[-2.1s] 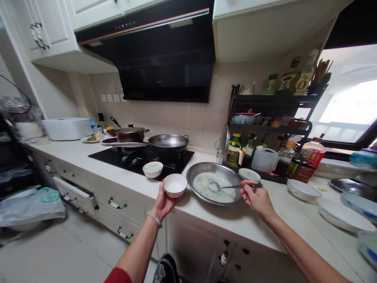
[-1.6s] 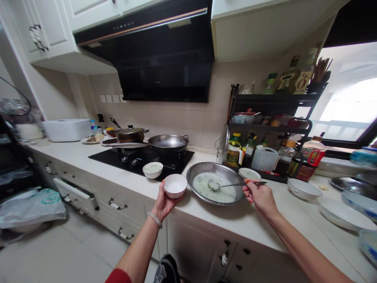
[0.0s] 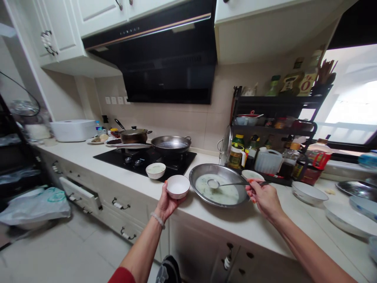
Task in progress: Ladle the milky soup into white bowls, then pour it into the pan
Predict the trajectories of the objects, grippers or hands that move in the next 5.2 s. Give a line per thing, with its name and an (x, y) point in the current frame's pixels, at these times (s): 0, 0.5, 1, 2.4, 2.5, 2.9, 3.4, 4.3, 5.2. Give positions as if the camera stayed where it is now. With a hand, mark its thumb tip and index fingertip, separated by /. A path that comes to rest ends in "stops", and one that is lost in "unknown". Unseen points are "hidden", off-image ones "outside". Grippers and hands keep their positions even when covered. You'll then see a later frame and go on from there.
metal ladle: (234, 184) (227, 173) (199, 179) (229, 187) (231, 186) (232, 186) (221, 170) (218, 178) (230, 184)
right hand: (246, 178)/(248, 180) (237, 168)/(239, 169) (207, 175)/(207, 176) (238, 180)/(241, 183) (239, 180)/(242, 182) (241, 180)/(243, 182) (232, 166)/(234, 167) (228, 179)/(227, 178) (238, 178)/(240, 180)

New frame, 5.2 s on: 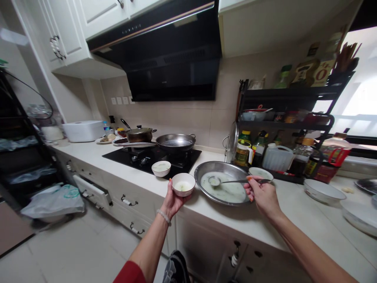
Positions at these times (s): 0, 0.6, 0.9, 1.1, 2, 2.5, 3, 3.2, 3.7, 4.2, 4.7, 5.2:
metal ladle: (237, 182) (238, 181) (238, 182) (237, 177) (214, 176) (228, 181) (233, 180) (235, 179) (236, 180) (237, 178) (213, 173) (221, 175)
right hand: (246, 176)/(248, 178) (247, 177)/(250, 177) (247, 177)/(250, 177) (246, 172)/(249, 173) (224, 180)/(222, 177) (233, 179)/(232, 180) (242, 174)/(245, 176) (244, 174)/(247, 175) (246, 174)/(249, 176) (246, 173)/(249, 174) (223, 168)/(224, 169) (232, 177)/(229, 175)

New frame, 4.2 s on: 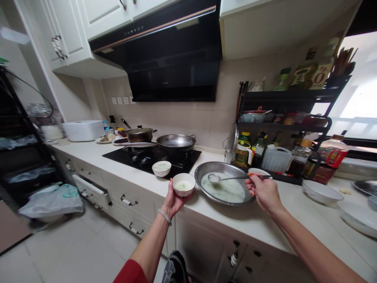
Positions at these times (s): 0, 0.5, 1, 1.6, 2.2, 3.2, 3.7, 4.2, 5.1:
metal ladle: (237, 178) (214, 173) (221, 175) (235, 184) (237, 183) (239, 183) (240, 184) (239, 181) (213, 173)
right hand: (246, 173)/(249, 174) (224, 168)/(224, 169) (232, 177)/(229, 175) (242, 179)/(244, 181) (246, 179)/(247, 180) (248, 177)/(250, 179) (249, 179)/(252, 180) (250, 177)/(252, 177) (221, 168)/(222, 169)

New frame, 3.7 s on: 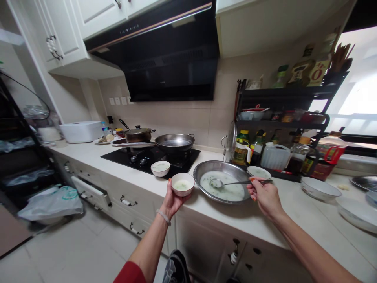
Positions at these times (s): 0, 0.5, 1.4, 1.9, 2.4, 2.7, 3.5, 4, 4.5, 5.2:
metal ladle: (239, 182) (238, 179) (212, 172) (216, 176) (230, 183) (235, 182) (240, 182) (239, 183) (242, 181) (227, 169)
right hand: (248, 177)/(251, 179) (248, 175)/(251, 175) (220, 167)/(220, 168) (228, 177)/(225, 175) (237, 179)/(237, 180) (244, 176)/(247, 178) (248, 177)/(252, 178) (246, 178)/(248, 179) (251, 176)/(254, 177) (238, 163)/(240, 165)

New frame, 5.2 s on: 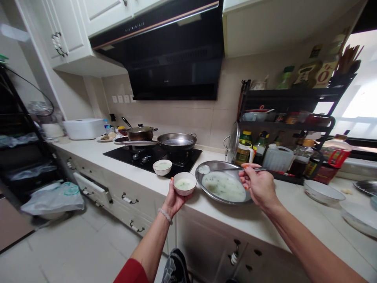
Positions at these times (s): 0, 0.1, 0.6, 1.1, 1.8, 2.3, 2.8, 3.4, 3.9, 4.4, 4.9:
metal ladle: (230, 170) (223, 170) (218, 178) (237, 183) (244, 182) (244, 183) (244, 182) (238, 173) (208, 180) (238, 177) (238, 183)
right hand: (241, 164)/(243, 166) (234, 165)/(234, 167) (229, 179)/(226, 177) (243, 181)/(243, 181) (254, 178)/(256, 180) (254, 178)/(256, 180) (254, 178)/(256, 179) (248, 168)/(250, 170) (216, 183)/(213, 180) (247, 173)/(247, 174) (246, 178)/(247, 180)

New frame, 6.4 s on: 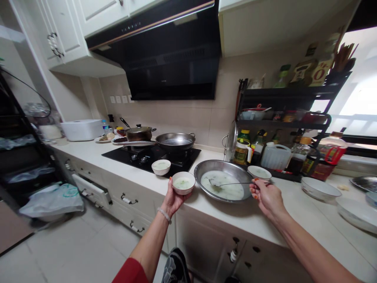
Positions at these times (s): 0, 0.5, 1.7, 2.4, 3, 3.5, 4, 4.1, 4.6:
metal ladle: (239, 183) (240, 183) (242, 178) (208, 177) (234, 174) (237, 184) (244, 181) stops
right hand: (250, 178)/(252, 181) (250, 179)/(253, 180) (251, 174)/(253, 175) (216, 177)/(215, 176) (244, 173)/(245, 173) (245, 182)/(245, 182) (254, 176)/(256, 179) stops

